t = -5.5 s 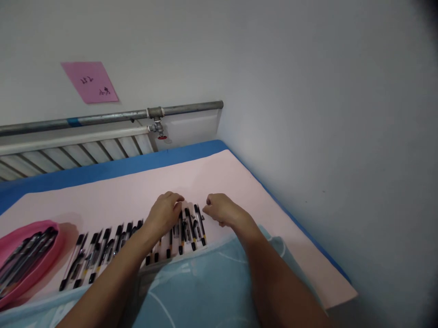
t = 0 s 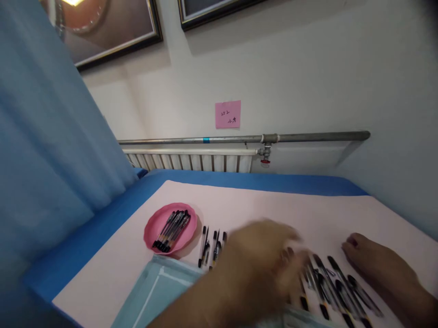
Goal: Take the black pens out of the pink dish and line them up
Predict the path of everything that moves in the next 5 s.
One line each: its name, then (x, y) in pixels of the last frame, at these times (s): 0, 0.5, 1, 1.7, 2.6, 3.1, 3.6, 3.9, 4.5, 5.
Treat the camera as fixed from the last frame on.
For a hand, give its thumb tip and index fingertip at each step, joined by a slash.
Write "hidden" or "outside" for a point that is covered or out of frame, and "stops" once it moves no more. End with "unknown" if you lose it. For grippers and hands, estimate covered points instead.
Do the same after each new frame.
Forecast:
black pen (clear barrel): hidden hidden (164, 240) (215, 217) (220, 219) (212, 216) stops
clear pen cap with black clip: hidden hidden hidden (217, 206) (237, 193) (221, 204) stops
left hand: (266, 227)/(264, 223) (164, 217)/(164, 220) (165, 225)/(167, 229) (218, 215)/(218, 210) (221, 218)/(224, 218) (216, 214)/(216, 218) (216, 213)/(216, 222) stops
right hand: (346, 244)/(350, 250) (318, 232)/(317, 234) (197, 214)/(195, 222) (216, 195)/(212, 203) (235, 191)/(231, 194) (210, 204)/(217, 209) (213, 202)/(213, 206) stops

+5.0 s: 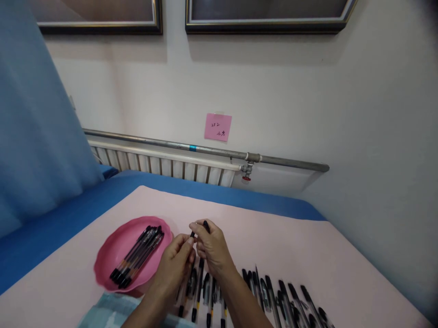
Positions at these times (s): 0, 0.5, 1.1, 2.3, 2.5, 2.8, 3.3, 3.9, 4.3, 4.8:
black pen (clear barrel): (191, 239) (190, 239) (196, 241) (194, 245) (192, 244) (194, 236) (192, 218) (190, 224) (190, 226) (191, 228)
clear pen cap with black clip: (206, 226) (206, 226) (220, 219) (217, 224) (211, 228) (227, 224) (208, 228) (199, 231) stops
thin black ink refill: hidden hidden (203, 228) (209, 218) (205, 217) (221, 216) (204, 222) (196, 224) (191, 225) (195, 227)
left hand: (195, 237)/(193, 247) (194, 238)/(192, 250) (198, 240)/(199, 248) (197, 245)/(188, 256) (197, 244)/(188, 255) (196, 237)/(194, 244) (192, 217)/(191, 218) (189, 225)/(189, 221) stops
right hand: (194, 223)/(196, 226) (192, 224)/(197, 228) (206, 217)/(207, 218) (207, 222)/(209, 223) (199, 226)/(202, 228) (214, 221)/(218, 223) (201, 229)/(203, 232) (195, 234)/(195, 235) (193, 234)/(193, 235) (194, 235)/(191, 233)

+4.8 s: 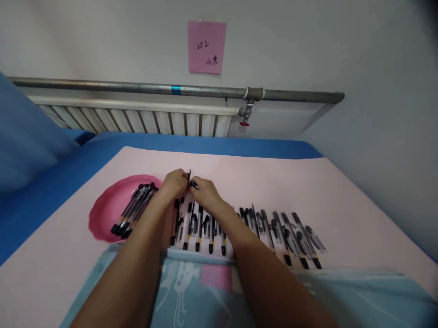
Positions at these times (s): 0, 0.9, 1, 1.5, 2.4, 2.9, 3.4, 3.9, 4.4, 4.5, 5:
left hand: (183, 181)/(186, 178) (184, 183)/(184, 176) (184, 183)/(185, 176) (184, 183)/(186, 178) (184, 181)/(187, 176) (138, 172)/(139, 171) (142, 182)/(144, 177) (141, 183)/(143, 179) (124, 194)/(128, 195) (129, 197)/(132, 201) (127, 200)/(133, 204)
right hand: (191, 187)/(188, 185) (194, 185)/(193, 187) (194, 186)/(193, 187) (198, 182)/(197, 179) (198, 185)/(192, 184) (202, 179)/(197, 175) (197, 192)/(183, 186) (197, 191)/(186, 182) (200, 185)/(191, 180) stops

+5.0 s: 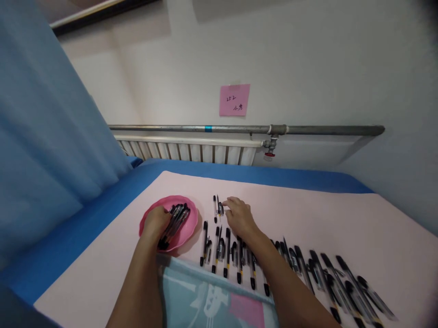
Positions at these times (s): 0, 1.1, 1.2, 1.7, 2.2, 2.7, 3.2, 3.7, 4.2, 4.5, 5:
black pen (clear barrel): (166, 233) (225, 214) (231, 212) (223, 209) stops
clear pen cap with black clip: hidden (248, 186) (258, 183) (237, 195) (237, 194) (239, 197) (239, 198) (241, 198) (238, 199) (238, 199) (261, 193)
right hand: (230, 210)/(221, 205) (243, 187)/(236, 189) (253, 183)/(247, 183) (226, 192)/(229, 196) (225, 194)/(226, 196) (225, 193)/(230, 198) (224, 194)/(227, 198) (225, 194)/(225, 196) (224, 194)/(225, 197) (224, 193)/(223, 195) (244, 185)/(246, 189)

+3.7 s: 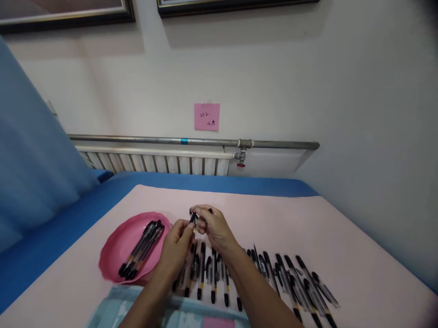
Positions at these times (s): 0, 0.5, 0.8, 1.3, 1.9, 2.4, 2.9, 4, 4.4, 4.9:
black pen (clear barrel): (192, 221) (192, 222) (192, 222) (193, 224) (196, 231) (206, 215) (213, 222) (208, 226) stops
clear pen cap with black clip: (210, 211) (207, 212) (207, 212) (228, 205) (238, 203) (264, 203) hidden (219, 216) (219, 215) (218, 219)
thin black ink refill: hidden hidden hidden (198, 212) (212, 211) (235, 205) hidden (211, 222) stops
left hand: (194, 223)/(193, 234) (194, 224)/(194, 233) (193, 223)/(193, 233) (197, 225)/(193, 235) (199, 232)/(195, 242) (208, 215)/(203, 224) (213, 212)/(212, 216) (213, 215)/(207, 217) (207, 221)/(206, 216) (194, 208)/(195, 204)
right hand: (194, 208)/(196, 210) (194, 208)/(196, 211) (194, 207)/(194, 209) (213, 198)/(215, 201) (224, 194)/(227, 196) (253, 194)/(257, 199) unknown

